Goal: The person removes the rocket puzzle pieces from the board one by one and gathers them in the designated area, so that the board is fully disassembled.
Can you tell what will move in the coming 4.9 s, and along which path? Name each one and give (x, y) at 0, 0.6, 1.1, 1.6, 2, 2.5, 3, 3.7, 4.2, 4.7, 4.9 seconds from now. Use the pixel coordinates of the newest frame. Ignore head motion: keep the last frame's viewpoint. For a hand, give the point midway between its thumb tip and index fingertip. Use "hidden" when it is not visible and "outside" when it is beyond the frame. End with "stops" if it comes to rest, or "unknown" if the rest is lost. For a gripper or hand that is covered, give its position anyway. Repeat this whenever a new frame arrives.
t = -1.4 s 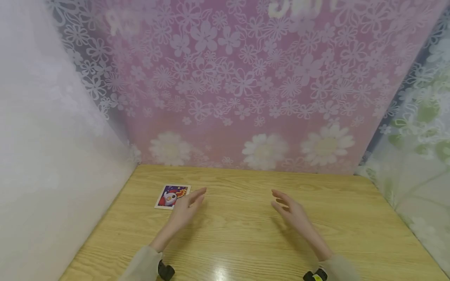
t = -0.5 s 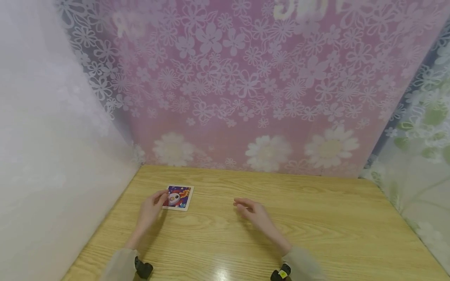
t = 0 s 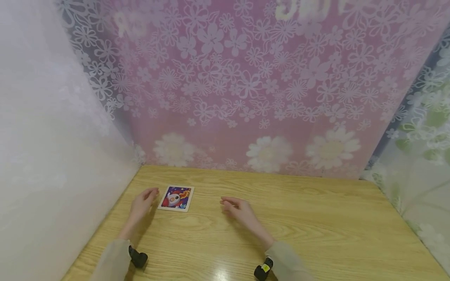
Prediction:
square wooden puzzle board: (176, 198) (176, 198) (178, 199) (181, 200) (186, 201) (188, 201) (192, 202) (195, 202) (198, 204) (201, 204) (203, 205)
left hand: (162, 189) (166, 187) (169, 187) (172, 189) (175, 190) (178, 191) (181, 192) (184, 193) (188, 194) (191, 194) (192, 195)
right hand: (227, 200) (217, 197) (213, 196) (210, 198) (210, 197) (212, 197) (214, 198) (219, 198) (222, 199) (225, 200) (226, 201)

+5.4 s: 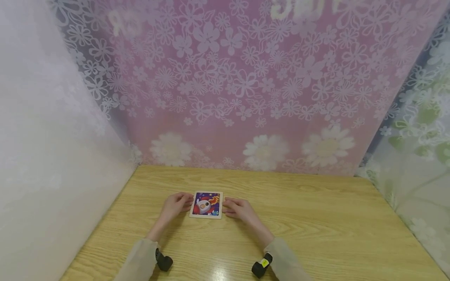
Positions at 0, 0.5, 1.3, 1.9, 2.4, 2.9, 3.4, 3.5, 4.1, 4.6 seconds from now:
square wooden puzzle board: (207, 205) (209, 206) (217, 206) (221, 206) (225, 207) (231, 208) (235, 209) (235, 209) (242, 210) (247, 212)
left hand: (196, 195) (199, 194) (206, 196) (210, 197) (214, 198) (219, 199) (223, 199) (223, 199) (229, 201) (235, 202)
right hand: (230, 200) (235, 200) (242, 200) (245, 202) (250, 202) (255, 203) (258, 203) (259, 203) (266, 205) (271, 206)

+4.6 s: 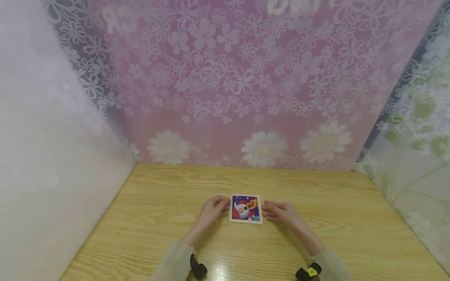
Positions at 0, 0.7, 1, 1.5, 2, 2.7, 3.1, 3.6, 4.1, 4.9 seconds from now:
square wooden puzzle board: (246, 209) (253, 211) (252, 212) (252, 214) stops
right hand: (270, 203) (276, 205) (276, 205) (277, 207) (277, 208) (277, 209) (277, 209) (277, 209) (279, 204) (254, 214)

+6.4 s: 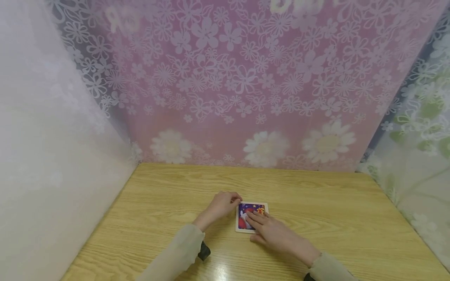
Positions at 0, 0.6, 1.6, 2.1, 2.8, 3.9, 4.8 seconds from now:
purple corner puzzle piece: hidden hidden (243, 205) (240, 203) (219, 201) (185, 195) (181, 192)
left hand: (246, 201) (249, 202) (248, 201) (243, 197) (223, 195) (190, 189) (186, 189)

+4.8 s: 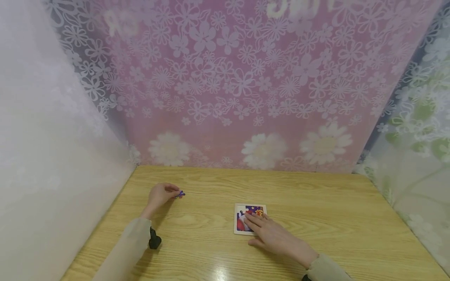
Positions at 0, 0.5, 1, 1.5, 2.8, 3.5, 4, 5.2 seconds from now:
left hand: (184, 191) (185, 192) (184, 188) (192, 181) (245, 193) (251, 200) stops

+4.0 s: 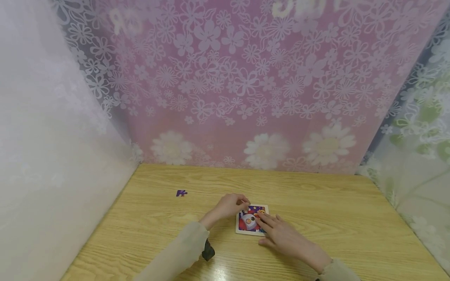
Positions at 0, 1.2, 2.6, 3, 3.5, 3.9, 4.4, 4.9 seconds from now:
red and purple puzzle piece: (252, 210) (253, 208) (253, 206) (248, 203) (240, 201) (232, 200) (220, 197) (209, 192)
left hand: (254, 204) (255, 203) (256, 201) (251, 198) (243, 196) (235, 195) (223, 192) (212, 188)

